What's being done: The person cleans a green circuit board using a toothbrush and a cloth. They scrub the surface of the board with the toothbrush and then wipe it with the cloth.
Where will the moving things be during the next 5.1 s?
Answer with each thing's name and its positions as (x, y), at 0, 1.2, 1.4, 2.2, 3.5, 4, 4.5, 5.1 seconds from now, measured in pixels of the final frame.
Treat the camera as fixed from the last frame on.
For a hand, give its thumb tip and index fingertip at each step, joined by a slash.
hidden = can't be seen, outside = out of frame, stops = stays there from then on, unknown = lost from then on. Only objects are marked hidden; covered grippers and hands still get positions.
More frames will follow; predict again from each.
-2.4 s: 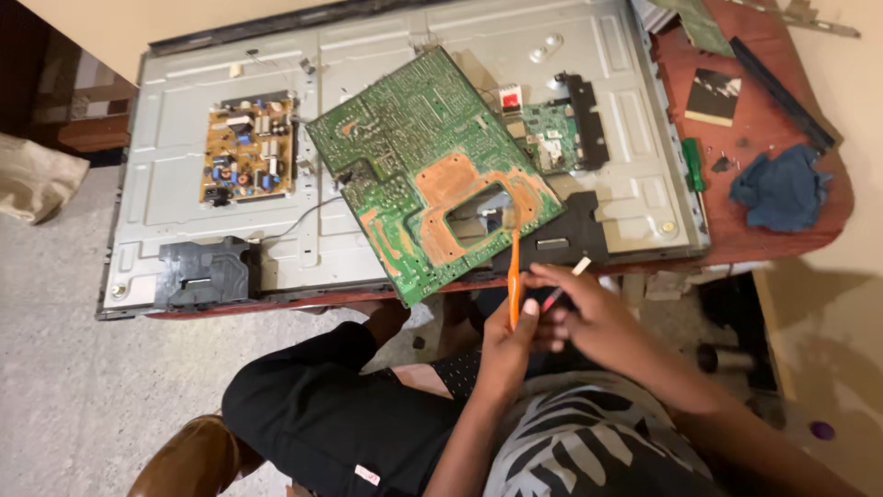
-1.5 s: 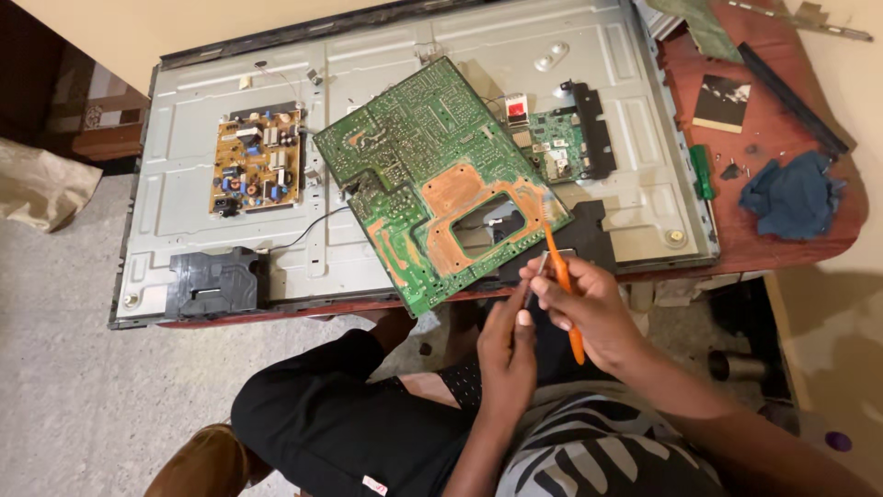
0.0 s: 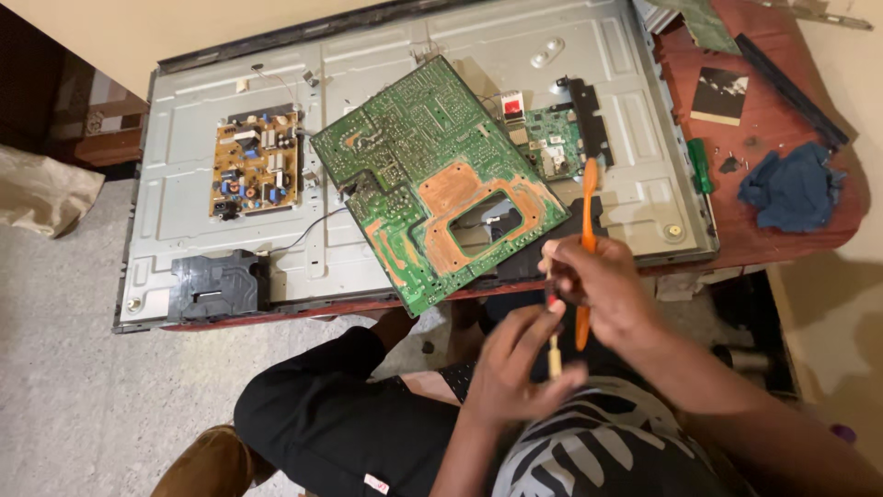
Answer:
orange toothbrush: (588, 248) (478, 156) (475, 155) (470, 152) (489, 142) (541, 141) (853, 153) (554, 154)
small red and cream screwdriver: (552, 315) (447, 239) (444, 238) (441, 241) (425, 233) stops
blue cloth: (792, 189) (792, 189) (792, 189) (792, 189) (792, 189) (792, 189) (823, 159) (551, 242)
left hand: (568, 347)/(552, 302) (456, 219)/(441, 203) (453, 216)/(441, 202) (450, 216)/(444, 211) stops
right hand: (551, 249)/(554, 260) (476, 170)/(475, 146) (474, 171)/(474, 149) (477, 171)/(475, 152) (507, 170)/(493, 141) (569, 165)/(569, 146) (823, 170)/(840, 173) (554, 189)/(564, 173)

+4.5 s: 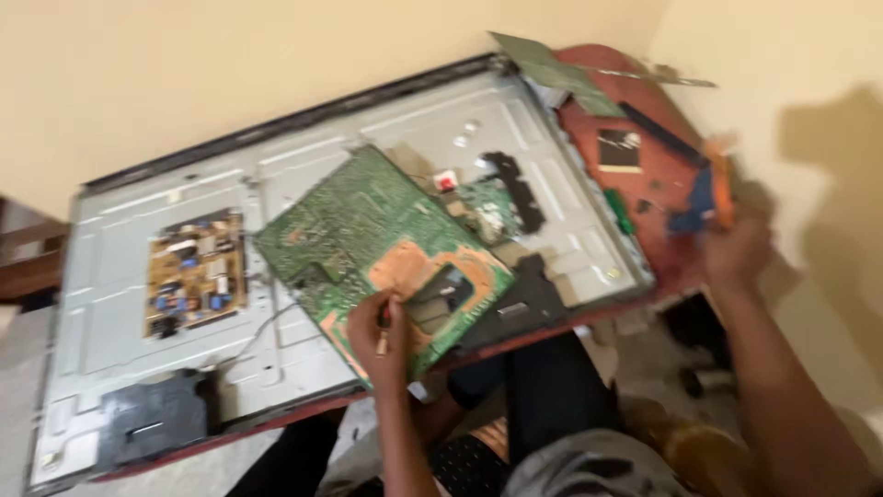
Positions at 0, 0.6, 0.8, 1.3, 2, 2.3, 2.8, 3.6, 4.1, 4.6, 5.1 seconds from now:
orange toothbrush: (722, 196) (484, 235) (461, 260) (459, 300) (453, 287) (458, 269) (450, 260) (411, 245) (416, 271) (428, 281) (424, 286)
blue cloth: (701, 204) (493, 320) (485, 334) (477, 324) (467, 317) (468, 317) (457, 319) (470, 327) (467, 333) stops
left hand: (398, 306)/(394, 300) (393, 306)/(388, 298) (392, 305)/(388, 297) (392, 304)/(387, 296) (389, 304)/(384, 298) (388, 304)/(384, 298) (387, 304)/(383, 298) (388, 304)/(379, 295) (389, 302)/(380, 295) (384, 303)/(373, 294) (383, 305)/(373, 299)
right hand: (705, 213)/(718, 213) (490, 266)/(496, 250) (446, 275)/(452, 271) (473, 329)/(473, 289) (466, 332)/(461, 277) (475, 306)/(473, 271) (453, 298)/(463, 262) (427, 260)/(415, 257) (434, 276)/(420, 256) (446, 291)/(433, 266) (441, 305)/(428, 281)

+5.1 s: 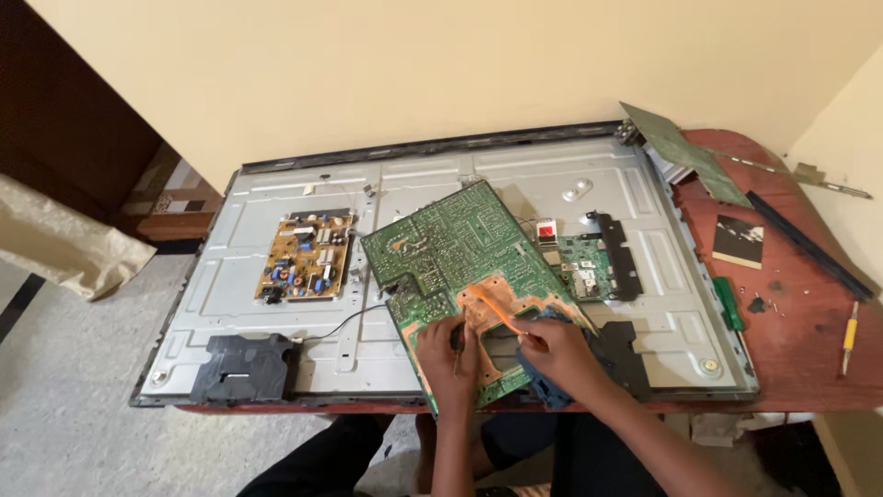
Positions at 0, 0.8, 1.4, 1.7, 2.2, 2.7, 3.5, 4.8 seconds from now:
small red and cream screwdriver: (459, 345) (467, 348) (487, 350) (497, 337) (486, 337) (489, 338) (466, 337) (454, 335)
left hand: (469, 328)/(461, 320) (479, 327)/(470, 325) (492, 329)/(483, 324) (496, 330)/(491, 316) (491, 324)/(486, 319) (490, 319)/(483, 317) (482, 322)/(473, 312) (467, 315)/(460, 309)

